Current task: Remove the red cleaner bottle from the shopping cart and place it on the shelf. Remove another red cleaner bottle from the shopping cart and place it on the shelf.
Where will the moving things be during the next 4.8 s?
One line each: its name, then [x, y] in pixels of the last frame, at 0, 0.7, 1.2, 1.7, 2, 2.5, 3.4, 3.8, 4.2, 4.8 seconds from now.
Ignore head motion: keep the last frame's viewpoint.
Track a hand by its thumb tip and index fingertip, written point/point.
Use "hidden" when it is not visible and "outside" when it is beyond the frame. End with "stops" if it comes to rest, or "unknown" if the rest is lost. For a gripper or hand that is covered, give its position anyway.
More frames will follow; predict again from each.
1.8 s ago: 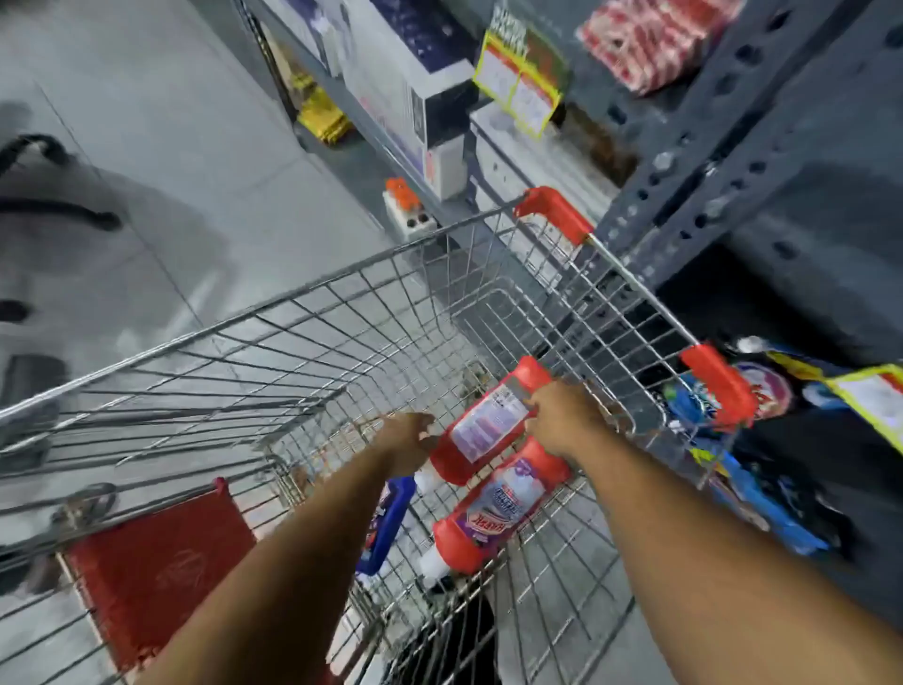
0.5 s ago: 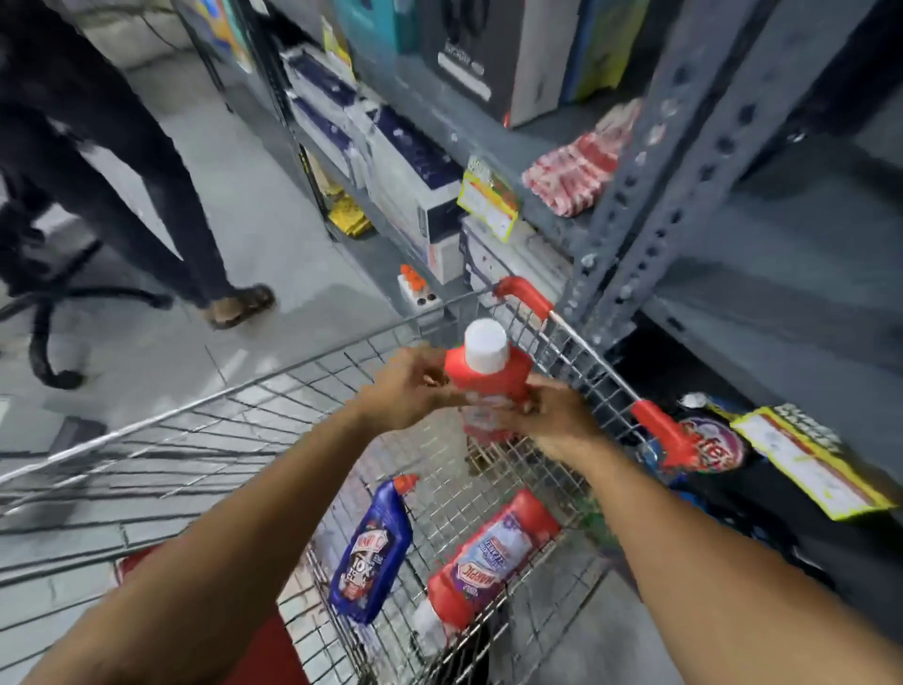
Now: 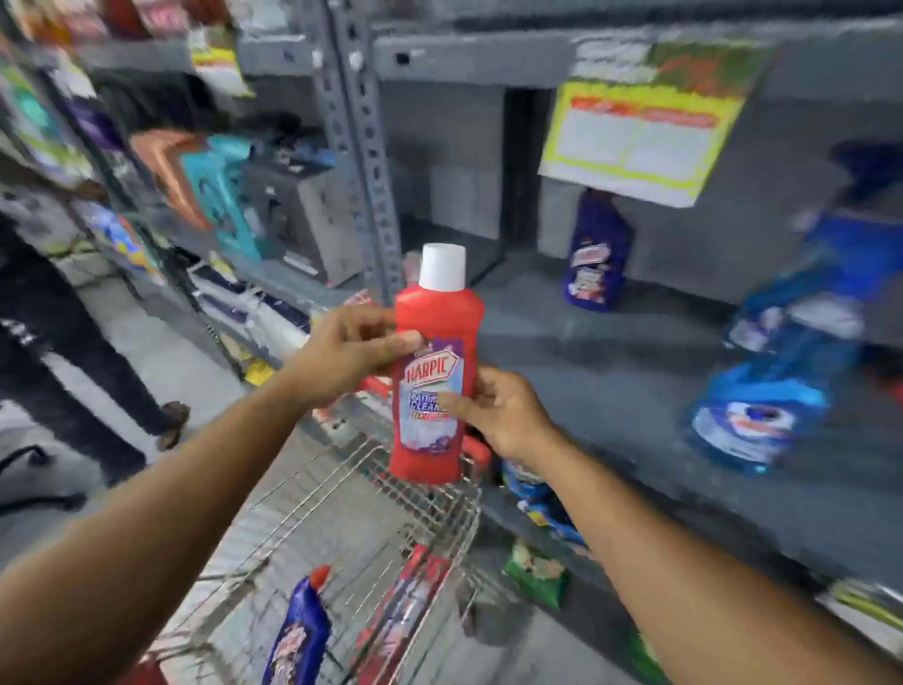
red Harpic bottle with white cap: [433, 373] outside outside hidden hidden hidden hidden hidden hidden outside
red Harpic bottle with white cap: [401, 616] [401, 616] [401, 616] [401, 616] [401, 616] [401, 616] [360, 565] [312, 465] [470, 447] outside
left hand: [423, 344]/[429, 334] outside outside [607, 469]/[617, 445] [312, 498]/[300, 488] [354, 661]/[343, 663] [303, 589]/[305, 586] [265, 414]/[266, 399] [447, 371]/[454, 348] outside
right hand: [440, 405]/[439, 384] outside outside [869, 600]/[871, 579] [491, 479]/[479, 458] [392, 552]/[374, 551] [397, 553]/[387, 546] [350, 502]/[343, 483] [499, 520]/[493, 488] outside

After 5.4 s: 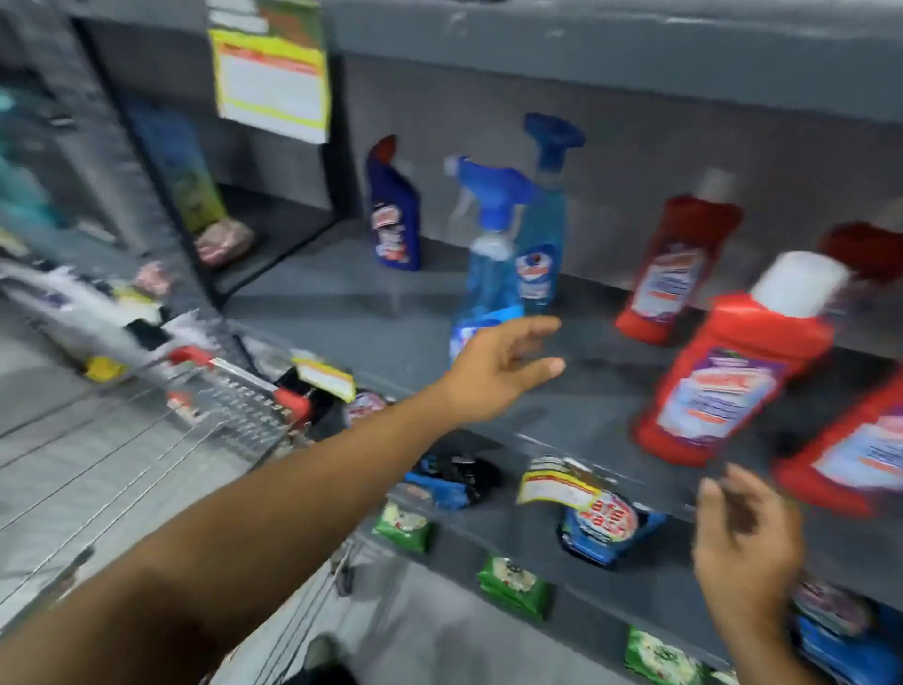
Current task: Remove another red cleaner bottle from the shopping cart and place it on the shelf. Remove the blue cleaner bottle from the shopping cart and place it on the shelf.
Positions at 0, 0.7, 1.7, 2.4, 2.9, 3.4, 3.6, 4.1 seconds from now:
blue Harpic bottle with orange cap: [104, 634] [104, 634] [106, 592] [240, 291] [330, 263] [352, 275] [334, 274] [330, 280]
left hand: [553, 370]/[555, 327] outside [96, 639]/[92, 632] [245, 354]/[240, 305] [328, 321]/[332, 282] [309, 330]/[330, 285] [300, 328]/[325, 290] [289, 332]/[299, 284]
right hand: [703, 479]/[714, 461] [110, 507]/[113, 492] [116, 579]/[129, 564] [245, 289]/[254, 249] [327, 262]/[346, 226] [364, 354]/[371, 306] [337, 349]/[354, 304] [355, 354]/[376, 307]

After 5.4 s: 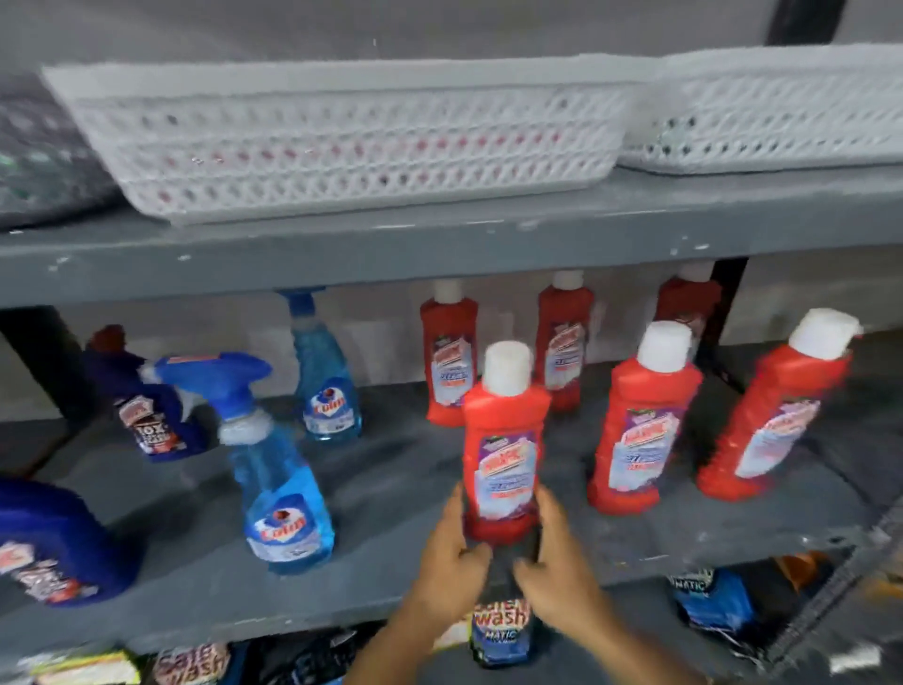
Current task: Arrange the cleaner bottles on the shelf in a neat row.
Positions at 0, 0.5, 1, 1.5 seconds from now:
red Harpic bottle with white cap: [642, 424] [642, 424] [615, 432] [589, 435]
red Harpic bottle with white cap: [504, 452] [465, 458] stops
left hand: [477, 555]/[477, 478] [470, 559]/[476, 531] [622, 553]/[604, 475] [758, 517]/[724, 449]
right hand: [521, 571]/[526, 487] [602, 571]/[618, 484] [640, 538]/[630, 464] [800, 521]/[781, 453]

